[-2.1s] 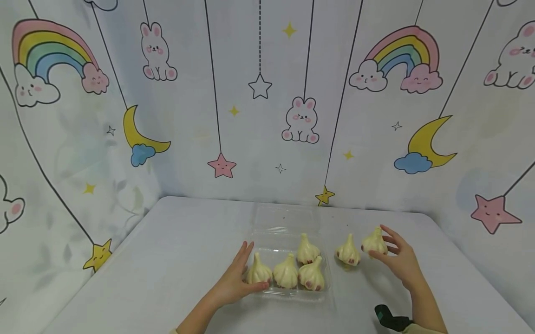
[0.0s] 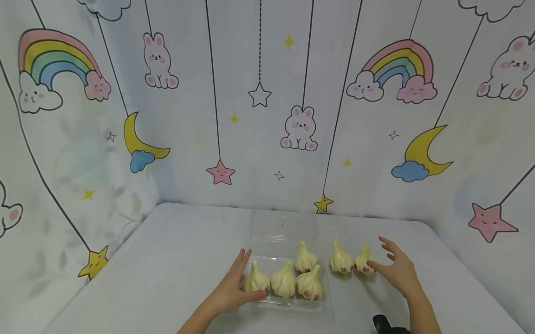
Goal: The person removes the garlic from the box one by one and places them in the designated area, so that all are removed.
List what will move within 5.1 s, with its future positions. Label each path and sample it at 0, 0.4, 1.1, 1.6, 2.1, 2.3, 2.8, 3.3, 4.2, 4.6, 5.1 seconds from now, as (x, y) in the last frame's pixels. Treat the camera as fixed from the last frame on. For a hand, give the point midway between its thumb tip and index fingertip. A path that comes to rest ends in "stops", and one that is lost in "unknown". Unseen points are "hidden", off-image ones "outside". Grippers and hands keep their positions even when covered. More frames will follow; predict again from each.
pale yellow garlic bulb: (306, 259) (306, 259) (306, 259) (306, 259) (306, 259) (306, 259) (302, 256) (302, 254) (323, 244) (333, 244) (344, 245)
right hand: (376, 251) (372, 242) (332, 240) (312, 245) (302, 249) (300, 251) (299, 254) (299, 252) (324, 241) (334, 240) (345, 240)

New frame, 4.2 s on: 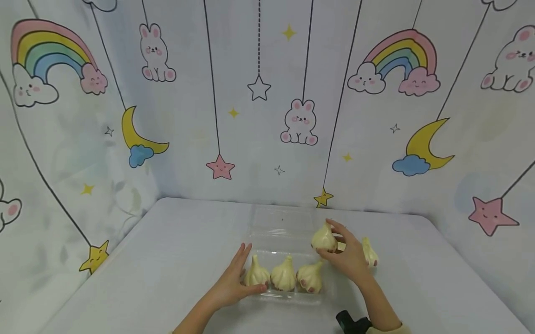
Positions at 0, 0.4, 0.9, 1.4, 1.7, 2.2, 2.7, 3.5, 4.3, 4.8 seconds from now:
pale yellow garlic bulb: (324, 239) (334, 239) (345, 241) (359, 239) (368, 238) (384, 237) (393, 240) (394, 248) (391, 254) (389, 255)
right hand: (324, 236) (335, 235) (345, 235) (360, 234) (371, 233) (387, 231) (397, 234) (398, 244) (394, 251) (392, 253)

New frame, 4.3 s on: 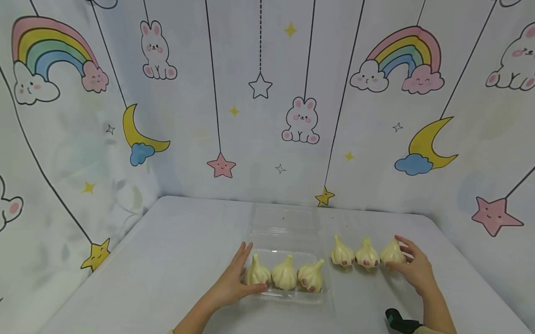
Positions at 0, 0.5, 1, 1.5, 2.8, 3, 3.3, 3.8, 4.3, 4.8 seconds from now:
right hand: (396, 251) (393, 253) (391, 253) (397, 247) (378, 232) (369, 232) (353, 233) (327, 235) (300, 243) (272, 253)

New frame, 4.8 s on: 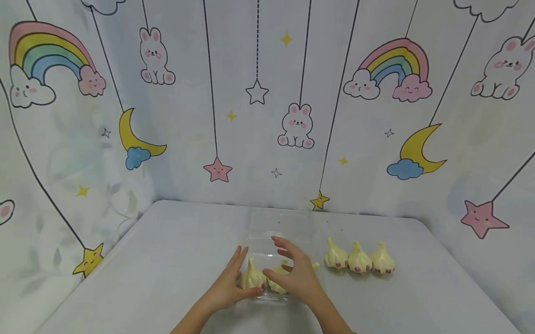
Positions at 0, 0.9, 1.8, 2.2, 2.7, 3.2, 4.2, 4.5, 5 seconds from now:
pale yellow garlic bulb: (253, 277) (253, 275) (254, 271) (252, 271) (256, 268) (262, 264) (282, 257) (286, 257) (300, 257)
right hand: (268, 255) (249, 267) (247, 270) (247, 269) (251, 263) (258, 259) (280, 251) (286, 251) (300, 251)

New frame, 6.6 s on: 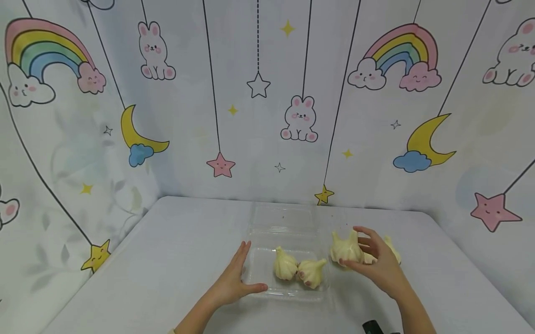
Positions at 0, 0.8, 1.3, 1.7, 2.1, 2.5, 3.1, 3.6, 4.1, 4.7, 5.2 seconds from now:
pale yellow garlic bulb: (349, 251) (347, 265) (346, 270) (344, 271) (343, 273) stops
right hand: (351, 245) (348, 260) (345, 265) (344, 267) (344, 267) (345, 266) (347, 264) (352, 252) (349, 244) (335, 240) (311, 243)

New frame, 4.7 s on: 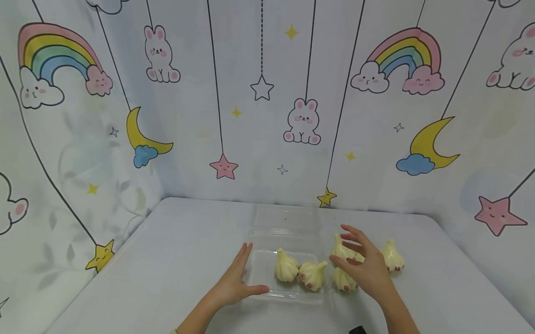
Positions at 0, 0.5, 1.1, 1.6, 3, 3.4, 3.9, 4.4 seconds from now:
pale yellow garlic bulb: (287, 267) (287, 267) (287, 267) (286, 267) (281, 262) (290, 256) (305, 256) (324, 255)
right hand: (337, 242) (314, 244) (291, 254) (280, 259) (279, 258) (288, 252) (304, 253) (325, 252)

